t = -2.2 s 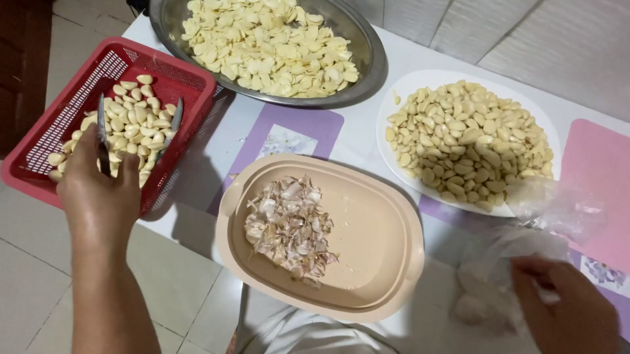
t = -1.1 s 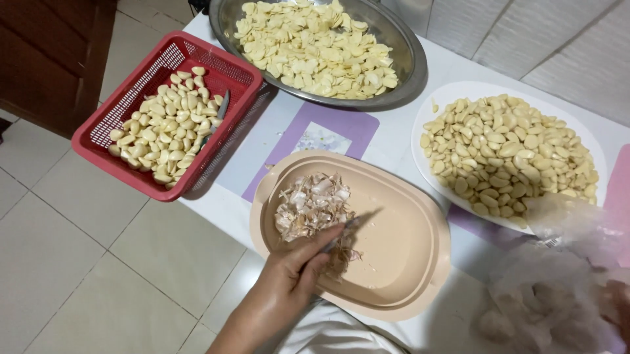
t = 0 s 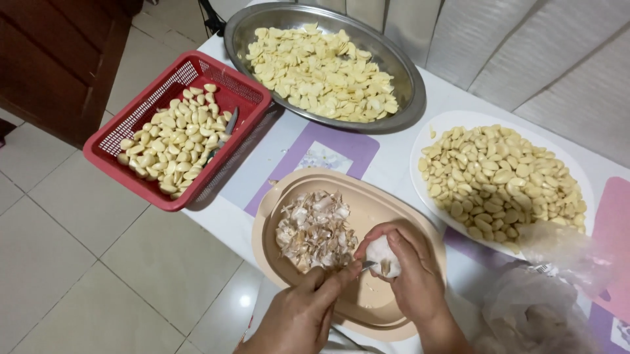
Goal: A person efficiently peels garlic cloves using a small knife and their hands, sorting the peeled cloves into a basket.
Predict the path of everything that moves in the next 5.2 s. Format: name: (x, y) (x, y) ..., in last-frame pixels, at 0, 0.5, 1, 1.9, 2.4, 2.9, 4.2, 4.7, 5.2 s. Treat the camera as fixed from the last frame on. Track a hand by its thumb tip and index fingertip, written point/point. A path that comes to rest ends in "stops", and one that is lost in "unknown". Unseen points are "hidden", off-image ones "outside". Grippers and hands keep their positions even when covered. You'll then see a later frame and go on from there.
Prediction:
small knife with green handle: (362, 266) (358, 257) (349, 260) (322, 230) (339, 263) (348, 268) (354, 259) stops
garlic bulb: (384, 256) (377, 246) (358, 254) (370, 249) (375, 238) (377, 238) (379, 247) (380, 243) (379, 240)
left hand: (330, 300)/(356, 266) (331, 289)/(353, 256) (343, 276)/(347, 232) (315, 244)/(316, 236) (327, 279)/(350, 253) (341, 278)/(358, 254) (311, 297)/(350, 258) (318, 295)/(354, 255) (336, 287)/(362, 250)
right hand: (393, 235)/(369, 238) (395, 220)/(365, 227) (384, 233)/(354, 231) (391, 237)/(366, 225) (391, 233)/(378, 214) (396, 232)/(385, 212) (392, 247)/(376, 227) (392, 242)/(376, 223) (397, 233)/(383, 218)

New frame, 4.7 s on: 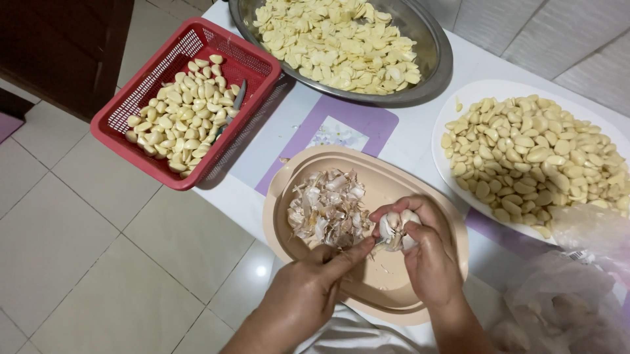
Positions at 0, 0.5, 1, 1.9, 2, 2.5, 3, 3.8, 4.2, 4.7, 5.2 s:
small knife with green handle: (374, 244) (372, 247) (378, 242) (367, 249) (365, 251) (371, 251) (360, 223) (363, 247) (347, 203) (341, 226) (349, 233)
garlic bulb: (399, 230) (398, 227) (401, 227) (399, 226) (399, 227) (385, 231) (380, 230) (379, 236) (386, 244) (389, 233) (406, 238)
left hand: (332, 282)/(370, 242) (350, 276)/(379, 238) (336, 283)/(374, 242) (362, 267)/(381, 232) (356, 268)/(377, 229) (363, 264)/(366, 213) (353, 242)/(369, 216) (360, 254)/(366, 214) (330, 235)/(345, 201) (331, 242)/(343, 207) (347, 248)/(352, 223)
right hand: (413, 229)/(395, 208) (419, 219)/(403, 203) (419, 221)/(401, 204) (419, 222)/(406, 200) (419, 224)/(407, 200) (401, 238)/(391, 206) (393, 239)/(388, 201) (392, 247)/(382, 211) (402, 252)/(389, 216) (402, 233)/(395, 206) (390, 245)/(409, 215)

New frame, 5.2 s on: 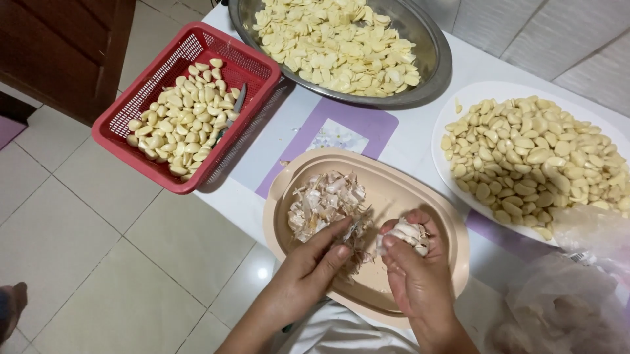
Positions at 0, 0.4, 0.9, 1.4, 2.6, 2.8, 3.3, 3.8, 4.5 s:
small knife with green handle: (348, 234) (354, 233) (337, 223) (345, 232) (351, 227) (337, 225) (342, 223) (349, 224) (332, 222)
garlic bulb: (406, 238) (390, 241) (386, 247) (396, 239) (370, 243) (366, 243) (364, 246) (360, 239) (356, 246)
left hand: (346, 249)/(351, 223) (370, 248)/(372, 230) (334, 241)/(339, 241) (350, 251)/(356, 233) (343, 248)/(344, 239) (341, 237)/(341, 241) (342, 238)/(344, 234) (367, 248)/(345, 220) (348, 240)/(343, 234)
right hand: (389, 245)/(408, 215) (371, 268)/(391, 217) (398, 259)/(389, 217) (382, 251)/(399, 226) (370, 261)/(377, 235) (381, 253)/(375, 224) (366, 257)/(366, 229) (389, 237)/(369, 227) (375, 240)/(345, 221)

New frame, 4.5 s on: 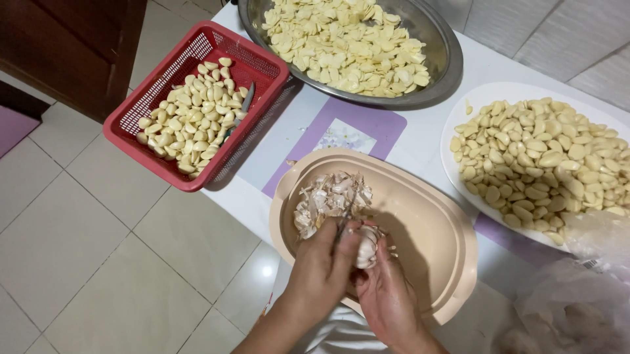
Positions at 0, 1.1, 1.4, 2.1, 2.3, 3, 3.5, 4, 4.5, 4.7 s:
small knife with green handle: (343, 222) (358, 241) (360, 229) (346, 236) (367, 250) (351, 245) (368, 245) (396, 247) (435, 258) (433, 251)
garlic bulb: (366, 247) (373, 247) (375, 251) (362, 247) (374, 261) (367, 253) (381, 254) (398, 269) (420, 279) (429, 272)
left hand: (358, 241)/(353, 234) (361, 256)/(362, 230) (357, 257)/(356, 229) (368, 255)/(370, 241) (383, 269)/(378, 257) (376, 257)/(376, 248) (388, 261)/(387, 250) (413, 280)/(415, 263) (438, 234)/(471, 240) (447, 270)/(462, 259)
right hand: (385, 242)/(355, 222) (369, 273)/(377, 230) (380, 271)/(374, 232) (404, 244)/(402, 216) (391, 260)/(381, 246) (396, 255)/(390, 248) (402, 257)/(391, 242) (410, 268)/(406, 261) (422, 282)/(421, 276) (437, 280)/(432, 270)

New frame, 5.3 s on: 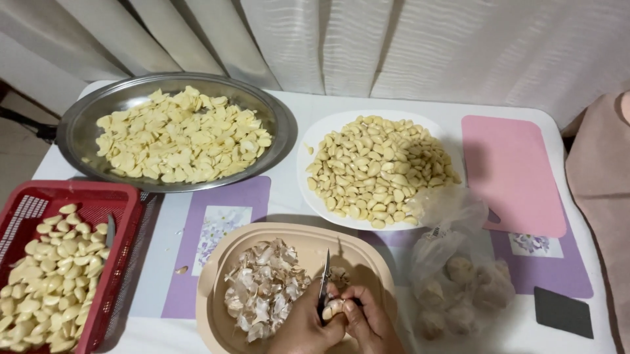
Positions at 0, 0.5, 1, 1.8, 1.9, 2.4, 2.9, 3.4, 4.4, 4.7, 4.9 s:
small knife with green handle: (322, 295) (313, 282) (306, 264) (299, 266) (297, 266) (303, 268) (301, 268) (302, 268) (238, 275) (255, 278) (270, 281)
garlic bulb: (333, 309) (330, 288) (320, 265) (315, 270) (310, 271) hidden hidden hidden (257, 270) (274, 274) (288, 280)
left hand: (342, 322)/(342, 296) (340, 296)/(340, 285) (322, 271)/(323, 261) (316, 272)/(317, 265) (316, 272)/(313, 270) (316, 276)/(308, 279) (315, 273)/(309, 280) (317, 270)/(311, 281) (256, 271)/(265, 250) (272, 284)/(281, 258) (289, 291)/(294, 270)
right hand: (347, 309)/(342, 301) (370, 268)/(358, 265) (342, 279)/(336, 259) (333, 272)/(322, 278) (331, 275)/(328, 285) (332, 276)/(316, 279) (331, 278)/(317, 280) (333, 274)/(311, 279) (305, 266)/(306, 249) (317, 294)/(312, 285) (326, 307)/(317, 294)

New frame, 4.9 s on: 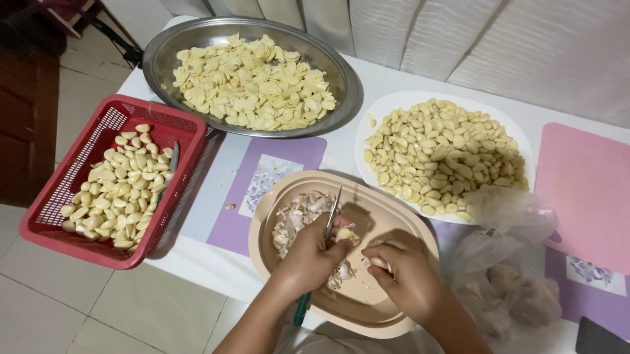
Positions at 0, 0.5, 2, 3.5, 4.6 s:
small knife with green handle: (328, 232) (341, 233) (380, 229) (410, 248) (385, 261)
garlic clove: hidden (355, 236) (406, 240) (420, 242) (403, 239)
left hand: (345, 246)/(352, 228) (359, 242)/(357, 231) (376, 244)/(379, 220) (405, 259)/(414, 232) (384, 273)/(397, 234)
right hand: (373, 270)/(366, 257) (390, 254)/(380, 235) (419, 244)/(415, 231) (433, 246)/(418, 236) (412, 248)/(399, 230)

